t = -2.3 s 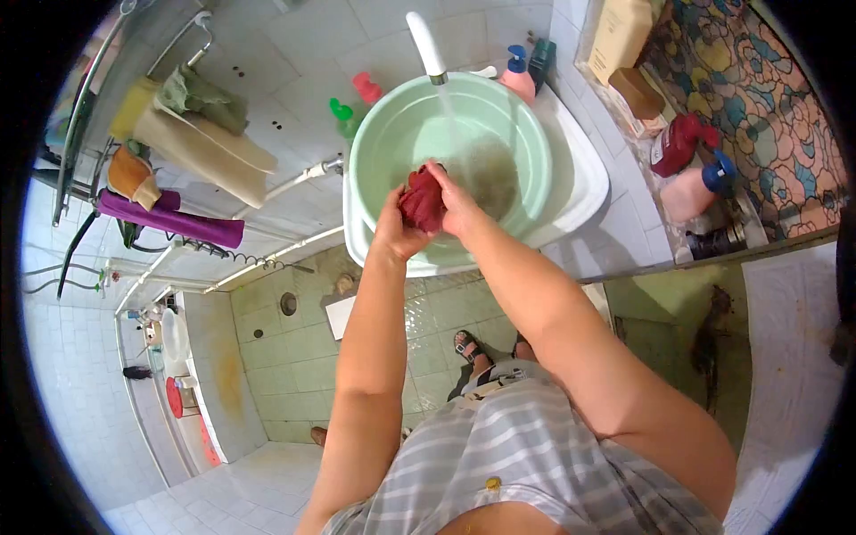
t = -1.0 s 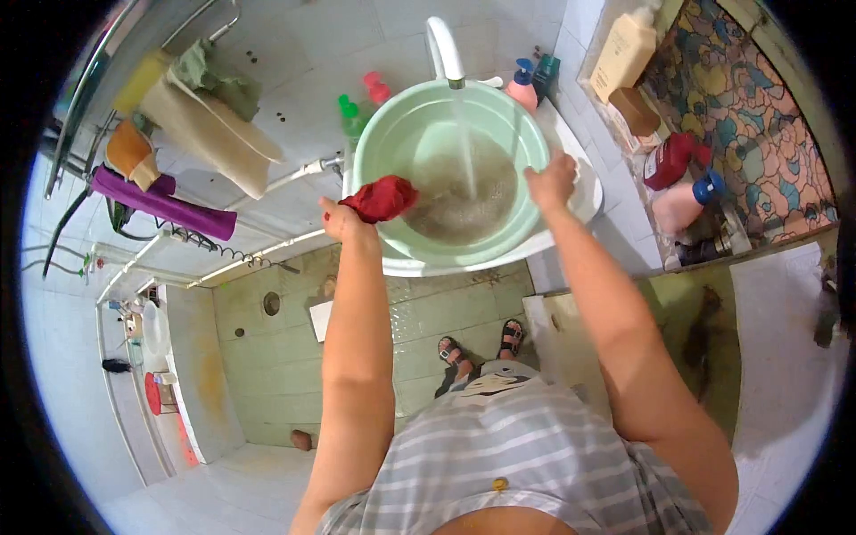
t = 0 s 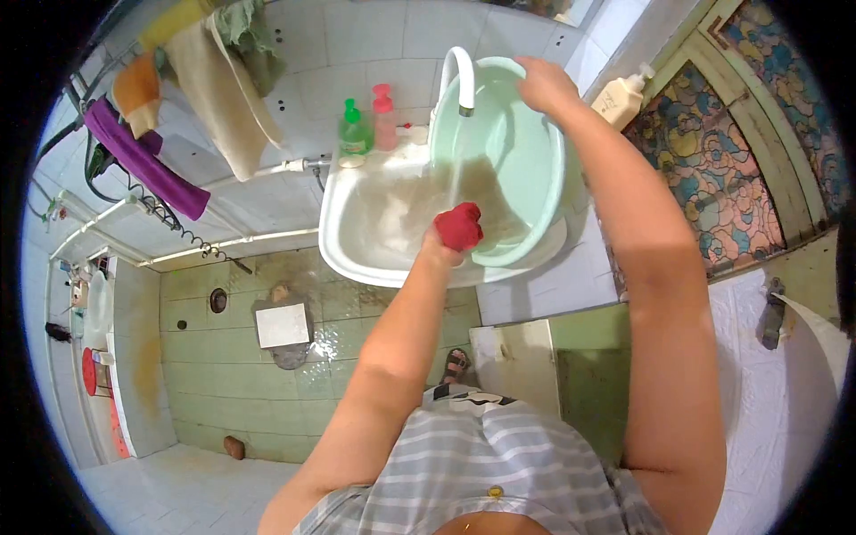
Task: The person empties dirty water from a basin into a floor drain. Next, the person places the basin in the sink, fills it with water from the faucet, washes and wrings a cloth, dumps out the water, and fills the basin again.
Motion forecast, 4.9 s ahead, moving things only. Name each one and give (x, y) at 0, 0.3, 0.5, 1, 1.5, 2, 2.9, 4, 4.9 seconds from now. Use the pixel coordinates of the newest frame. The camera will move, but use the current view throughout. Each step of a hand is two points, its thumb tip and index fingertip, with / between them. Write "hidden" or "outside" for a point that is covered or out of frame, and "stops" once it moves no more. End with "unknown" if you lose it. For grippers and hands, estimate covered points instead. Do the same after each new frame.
mint green plastic basin: (500, 160) (514, 156) (526, 156) (452, 197) stops
red cloth: (459, 226) (486, 226) (494, 220) (426, 210) (444, 212) (444, 210) (445, 216) (445, 240) (450, 224)
left hand: (452, 212)/(463, 205) (477, 209)/(492, 206) (454, 202)/(472, 202) (414, 194)/(410, 190) (429, 195)/(440, 192) (411, 185)/(398, 189) (439, 207)/(457, 212) (448, 224)/(450, 233) (428, 207)/(445, 210)
right hand: (527, 79)/(520, 71) (499, 61)/(497, 51) (494, 62)/(493, 52) (526, 153)/(530, 139) (462, 194)/(454, 209) (467, 201)/(481, 202) (427, 224)/(433, 229) (450, 206)/(451, 215) (425, 216)/(430, 226)

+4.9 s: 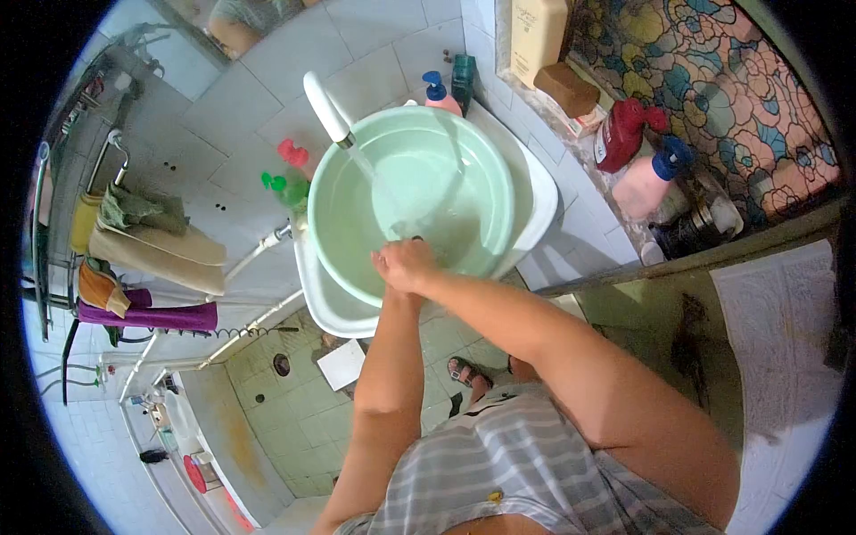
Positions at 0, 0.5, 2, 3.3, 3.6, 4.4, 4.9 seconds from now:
left hand: (386, 239)/(405, 233) (378, 239)/(395, 238) (376, 246)/(394, 237) (380, 254)/(376, 252) (401, 256)/(395, 247) (399, 228)/(415, 222) (370, 237)/(378, 230)
right hand: (376, 260)/(390, 264) (428, 249)/(435, 238) (384, 290)/(381, 278) (451, 241)/(451, 229) (442, 222)/(442, 211) (415, 210)/(423, 209) (415, 248)/(399, 236)

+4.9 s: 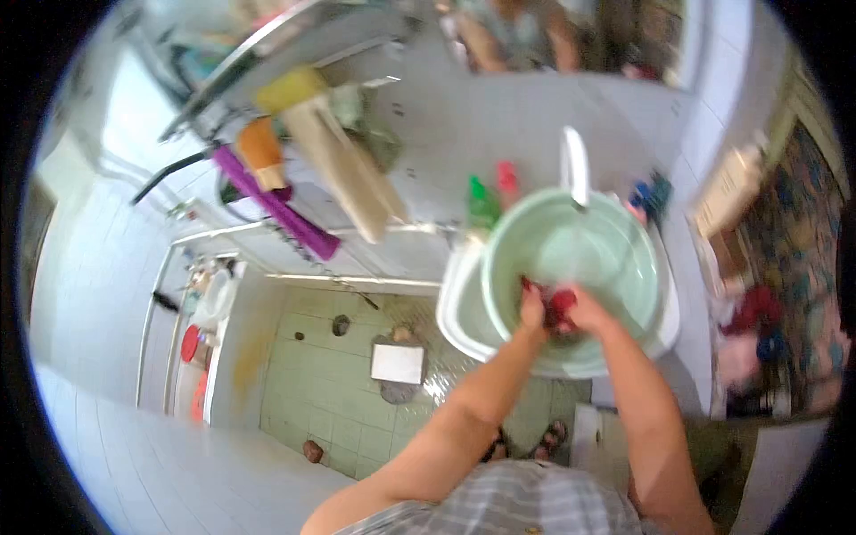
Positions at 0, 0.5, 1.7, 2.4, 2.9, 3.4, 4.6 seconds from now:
red cloth: (558, 308) (548, 305) (560, 321) (545, 312) (567, 319) (549, 299) (580, 307)
left hand: (532, 284)/(537, 282) (561, 296)/(575, 303) (562, 298)/(571, 304) (531, 282)/(547, 289) (560, 292)/(570, 299) (558, 292)/(562, 293) (561, 284)/(579, 292)
right hand: (565, 315)/(557, 298) (550, 293)/(556, 296) (559, 291)/(566, 299) (549, 323)/(542, 316) (578, 285)/(582, 293) (576, 319)/(568, 303) (598, 286)/(589, 289)

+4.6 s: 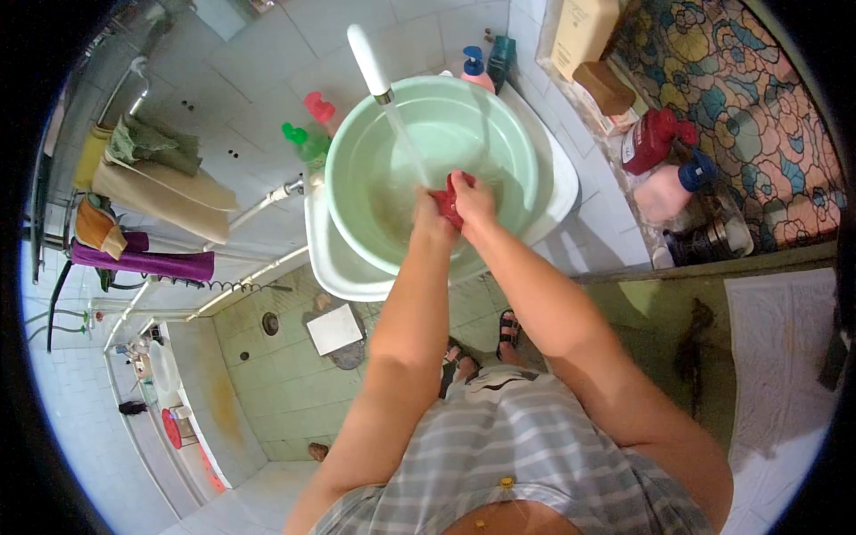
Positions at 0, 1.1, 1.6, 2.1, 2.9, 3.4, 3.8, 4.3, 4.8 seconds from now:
mint green plastic basin: (432, 175) (432, 175) (432, 175) (426, 179) (465, 121) (451, 154) (418, 183) stops
red cloth: (448, 201) (454, 194) (447, 168) (329, 225) (433, 201) (366, 243) (350, 235) (415, 202) (443, 191)
left hand: (419, 186)/(443, 185) (434, 177)/(468, 178) (476, 195)/(452, 186) (364, 228)/(352, 223) (456, 208)/(465, 201) (391, 250)/(397, 242) (376, 246)/(360, 238) (392, 214)/(377, 203) (432, 225)/(432, 218)
right hand: (455, 172)/(448, 179) (434, 163)/(413, 152) (441, 166)/(444, 167) (511, 143)/(522, 120) (355, 42)/(370, 30) (449, 49)/(454, 30) (490, 133)/(501, 116) (448, 198)/(435, 178) (469, 192)/(438, 167)

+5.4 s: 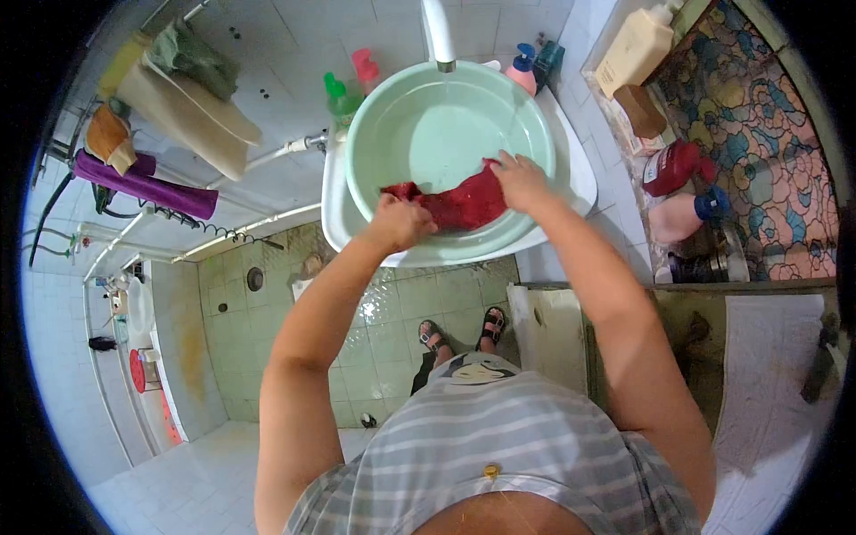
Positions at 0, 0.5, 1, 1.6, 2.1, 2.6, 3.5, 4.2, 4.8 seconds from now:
red cloth: (457, 203) (450, 207) (433, 207) (438, 189) (445, 197) (432, 197) (446, 195) (458, 198) (436, 199)
left hand: (423, 223)/(421, 221) (430, 221)/(421, 208) (425, 181)/(451, 181) (397, 177)/(419, 177) (421, 186)/(438, 186) (398, 177)/(421, 185) (416, 180)/(421, 182) (408, 184)/(401, 184) (428, 180)/(438, 181)
right hand: (508, 183)/(493, 156) (478, 211)/(478, 203) (437, 214)/(433, 207) (472, 194)/(476, 191) (421, 213)/(428, 210) (466, 207)/(475, 202) (470, 166)/(472, 171) (498, 209)/(498, 193) (437, 205)/(434, 197)

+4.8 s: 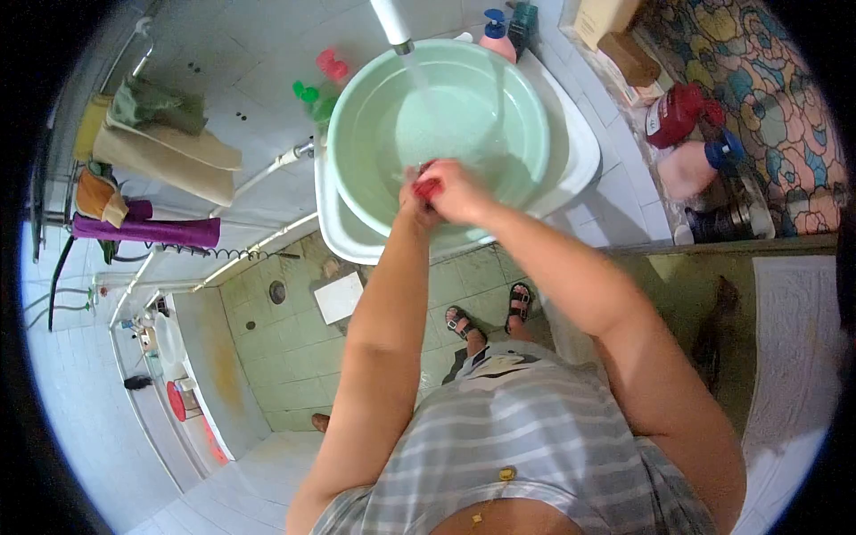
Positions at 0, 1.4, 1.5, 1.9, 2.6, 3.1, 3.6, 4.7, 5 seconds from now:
red cloth: (428, 187) (431, 194) (442, 196) (437, 178) (441, 198) (438, 183) (413, 184) (422, 180) (446, 189)
left hand: (418, 168)/(429, 167) (419, 169)/(438, 164) (426, 168)/(444, 166) (400, 164)/(423, 168) (431, 172)/(441, 175) (401, 169)/(428, 168) (425, 179)/(421, 172) (417, 167)/(435, 163) (418, 169)/(433, 170)
right hand: (427, 194)/(423, 186) (421, 170)/(425, 171) (435, 155)/(441, 156) (468, 167)/(468, 164) (425, 161)/(431, 164) (456, 170)/(448, 168) (406, 185)/(412, 184) (401, 185)/(413, 193) (454, 140)/(463, 149)

